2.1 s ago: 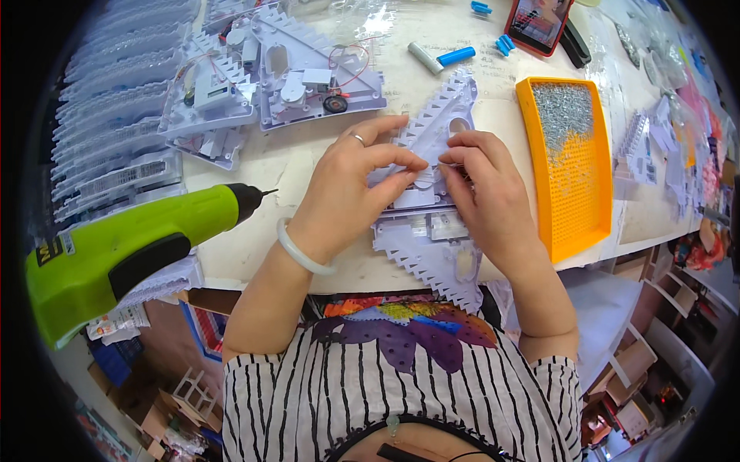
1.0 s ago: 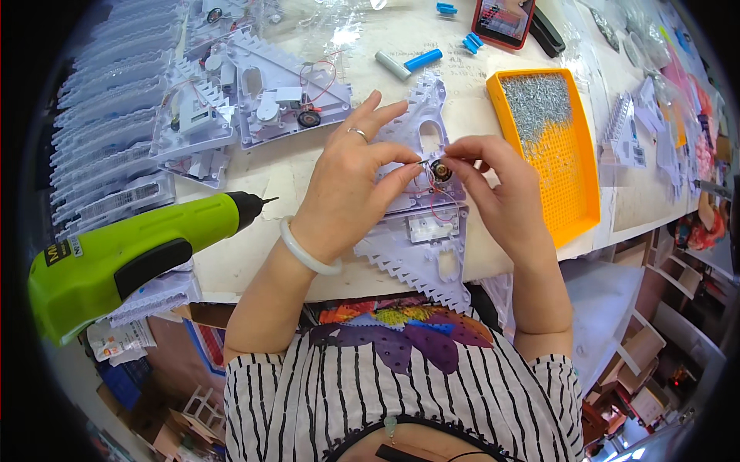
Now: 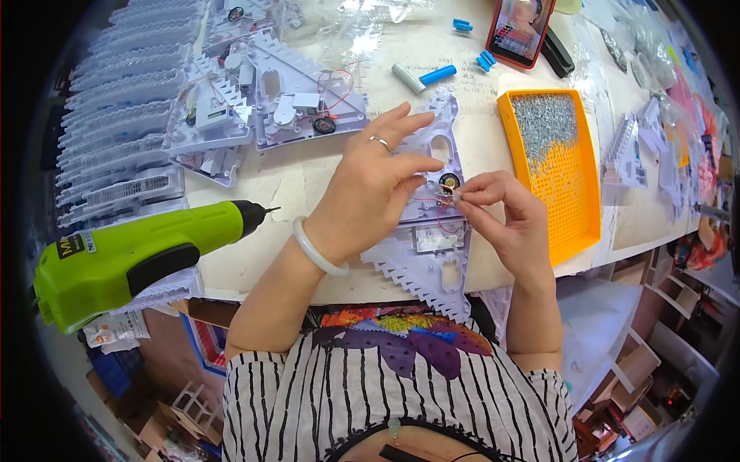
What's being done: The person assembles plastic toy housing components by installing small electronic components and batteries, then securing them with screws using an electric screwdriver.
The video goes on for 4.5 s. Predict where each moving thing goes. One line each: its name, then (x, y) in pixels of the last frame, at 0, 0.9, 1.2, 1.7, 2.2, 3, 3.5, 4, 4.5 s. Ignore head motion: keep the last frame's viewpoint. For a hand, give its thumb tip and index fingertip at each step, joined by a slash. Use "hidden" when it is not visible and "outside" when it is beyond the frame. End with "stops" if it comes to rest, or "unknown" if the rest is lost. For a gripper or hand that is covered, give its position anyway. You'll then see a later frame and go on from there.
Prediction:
left hand: (413, 179)/(435, 166) (422, 177)/(419, 168) (423, 182)/(427, 171) (417, 179)/(420, 167) (389, 181)/(419, 173) (397, 181)/(418, 174) (402, 183)/(418, 177) (412, 198)/(416, 177) (420, 207)/(418, 175)
right hand: (460, 209)/(467, 202) (442, 214)/(444, 196) (438, 196)/(446, 186) (437, 188)/(444, 180) (441, 187)/(447, 181) stops

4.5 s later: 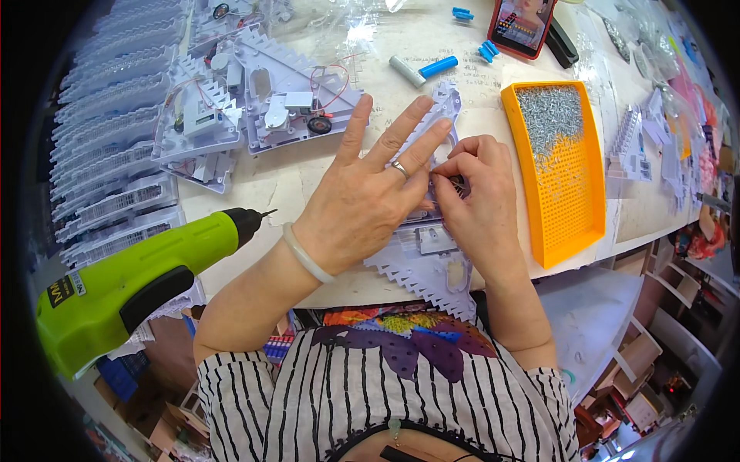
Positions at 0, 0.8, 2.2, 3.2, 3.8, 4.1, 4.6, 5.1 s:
lavender stair-shaped housing half with motor, speaker and wires: (428, 157) (429, 157) (428, 161) (428, 169) (431, 164) (430, 166) (422, 168) (424, 172)
left hand: (422, 206)/(419, 173) (416, 204)/(425, 172) (416, 201)/(426, 168) (427, 238)/(424, 207) (427, 234)/(427, 198) (425, 234)/(432, 196) (397, 233)/(404, 214) (406, 216)/(416, 207)
right hand: (442, 180)/(444, 176) (442, 178)/(447, 180) (454, 202)/(452, 190) (454, 205)/(449, 188) (458, 218)/(443, 203) (455, 218)/(442, 202) (455, 214)/(444, 202) (442, 207)/(444, 205)

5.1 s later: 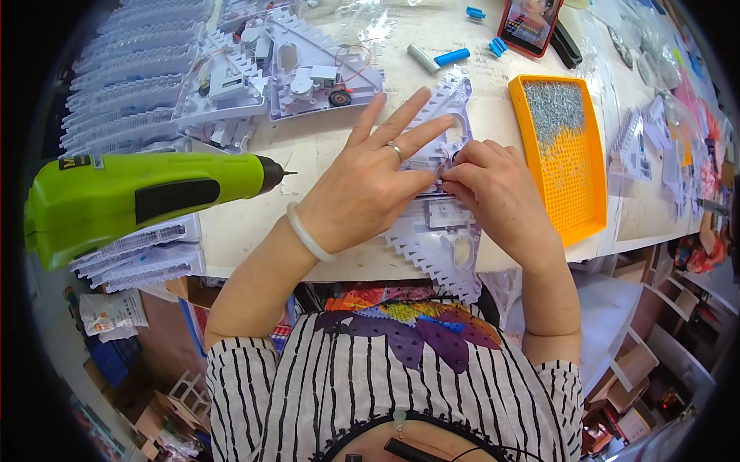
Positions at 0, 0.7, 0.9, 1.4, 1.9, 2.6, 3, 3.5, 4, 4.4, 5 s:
lavender stair-shaped housing half with motor, speaker and wires: (435, 150) (447, 155) (449, 149) (443, 145) (443, 139) (454, 129) (453, 131) (441, 141) stops
small blue plastic clip: (497, 46) (497, 46) (497, 46) (497, 46) (497, 46) (497, 46) (497, 46) (497, 46) (494, 40) (488, 44) (453, 139)
left hand: (416, 191)/(426, 181) (434, 180)/(432, 175) (427, 177)/(427, 172) (427, 179)/(429, 173) (430, 179)/(434, 176) (428, 161)/(446, 110) (445, 209)/(463, 157) unknown
right hand: (450, 185)/(452, 184) (460, 186)/(454, 184) (455, 188)/(454, 179) (448, 187)/(453, 177) (454, 188)/(456, 179) (464, 197)/(448, 173) (459, 204)/(447, 185) (461, 189)/(449, 180) (498, 44)/(496, 39) (493, 52)/(492, 45) (472, 140)/(464, 128)

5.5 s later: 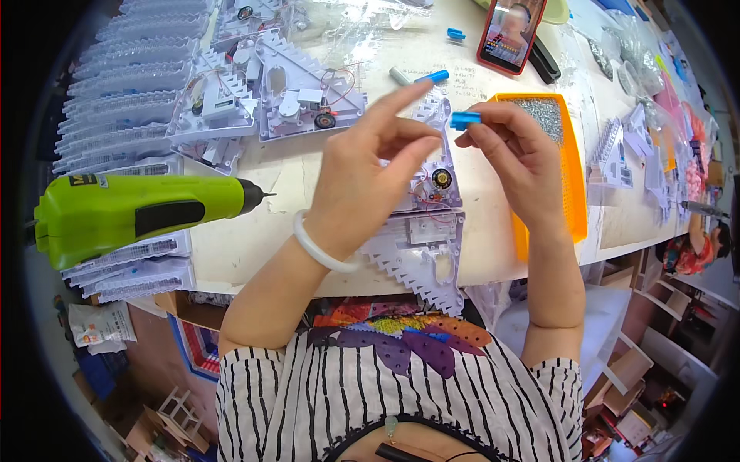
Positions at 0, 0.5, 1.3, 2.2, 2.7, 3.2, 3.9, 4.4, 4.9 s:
small blue plastic clip: (465, 120) (433, 157) (434, 155) (432, 154) (432, 155) (437, 159) (438, 158) (434, 177) (429, 199)
left hand: (430, 144)/(431, 104) (400, 158)/(409, 138) (411, 160)/(424, 144) (410, 159)/(423, 144) (419, 160)/(430, 143) (428, 165)/(433, 155) (422, 162)/(425, 158) (426, 157)/(431, 139) (366, 167)/(381, 149)
right hand: (472, 134)/(466, 124) (451, 166)/(446, 155) (449, 165)/(448, 154) (454, 164)/(444, 153) (447, 161)/(447, 147) (475, 162)/(479, 144) (485, 281)/(476, 263) (459, 287)/(444, 256) (460, 262)/(450, 246)

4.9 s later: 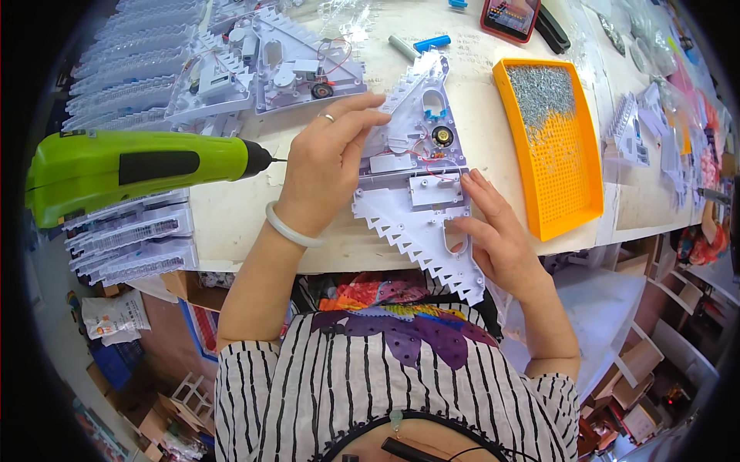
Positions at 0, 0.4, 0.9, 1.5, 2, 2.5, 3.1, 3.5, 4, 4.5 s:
lavender stair-shaped housing half with motor, speaker and wires: (412, 127) (412, 125) (401, 171) hidden hidden hidden hidden hidden (436, 166) (428, 172)
lavender stair-shaped housing cover with battery compartment: (425, 223) (439, 218) (441, 232) (406, 178) (400, 181) (406, 180) stops
left hand: (368, 136)/(382, 117) (356, 142)/(369, 107) (352, 202)/(351, 161) (346, 232)/(346, 193) (347, 231)/(346, 200) (341, 232)/(345, 206) (346, 236)/(348, 208) (340, 235)/(349, 207) (335, 236)/(342, 215) (337, 236)/(342, 214)
right hand: (470, 238)/(458, 220) (473, 214)/(470, 190) (464, 237)/(462, 208) (448, 176)/(447, 163) (450, 228)/(444, 172) (457, 232)/(445, 182) (454, 235)/(447, 184) (457, 243)/(444, 187) (464, 241)/(448, 199) (463, 240)/(449, 193)

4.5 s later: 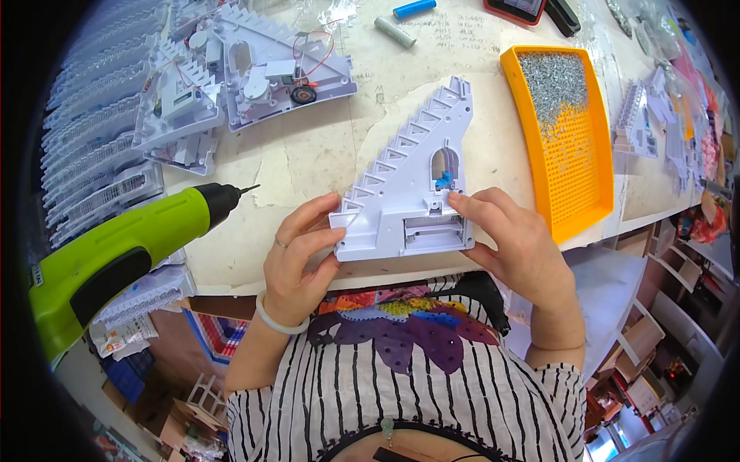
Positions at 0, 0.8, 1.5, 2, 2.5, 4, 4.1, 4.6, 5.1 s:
lavender stair-shaped housing half with motor, speaker and wires: (430, 177) (416, 190) (427, 174) (417, 179) (419, 183) (414, 181) stops
lavender stair-shaped housing cover with battery compartment: (413, 194) (414, 184) (426, 169) (417, 176) stops
grey AA battery: (394, 32) (394, 32) (394, 32) (390, 30) (443, 77) (430, 215) stops
blue AA battery: (414, 8) (414, 8) (414, 8) (414, 8) (414, 8) (414, 8) (414, 8) (472, 177) (426, 234)
left hand: (335, 249)/(339, 230) (379, 220)/(352, 186) (419, 212)/(408, 173) (406, 240)/(408, 215) (401, 244)/(408, 225) (392, 244)/(395, 231) (393, 247)/(396, 233) (389, 239)/(398, 223) (388, 244)/(398, 228)
right hand: (471, 246)/(455, 201) (468, 243)/(456, 188) (460, 232)/(451, 186) (409, 48)/(420, 28) (456, 97)/(447, 71) (474, 134)/(443, 107) (446, 27)/(419, 7) (482, 185)/(479, 165) (441, 237)/(448, 229)

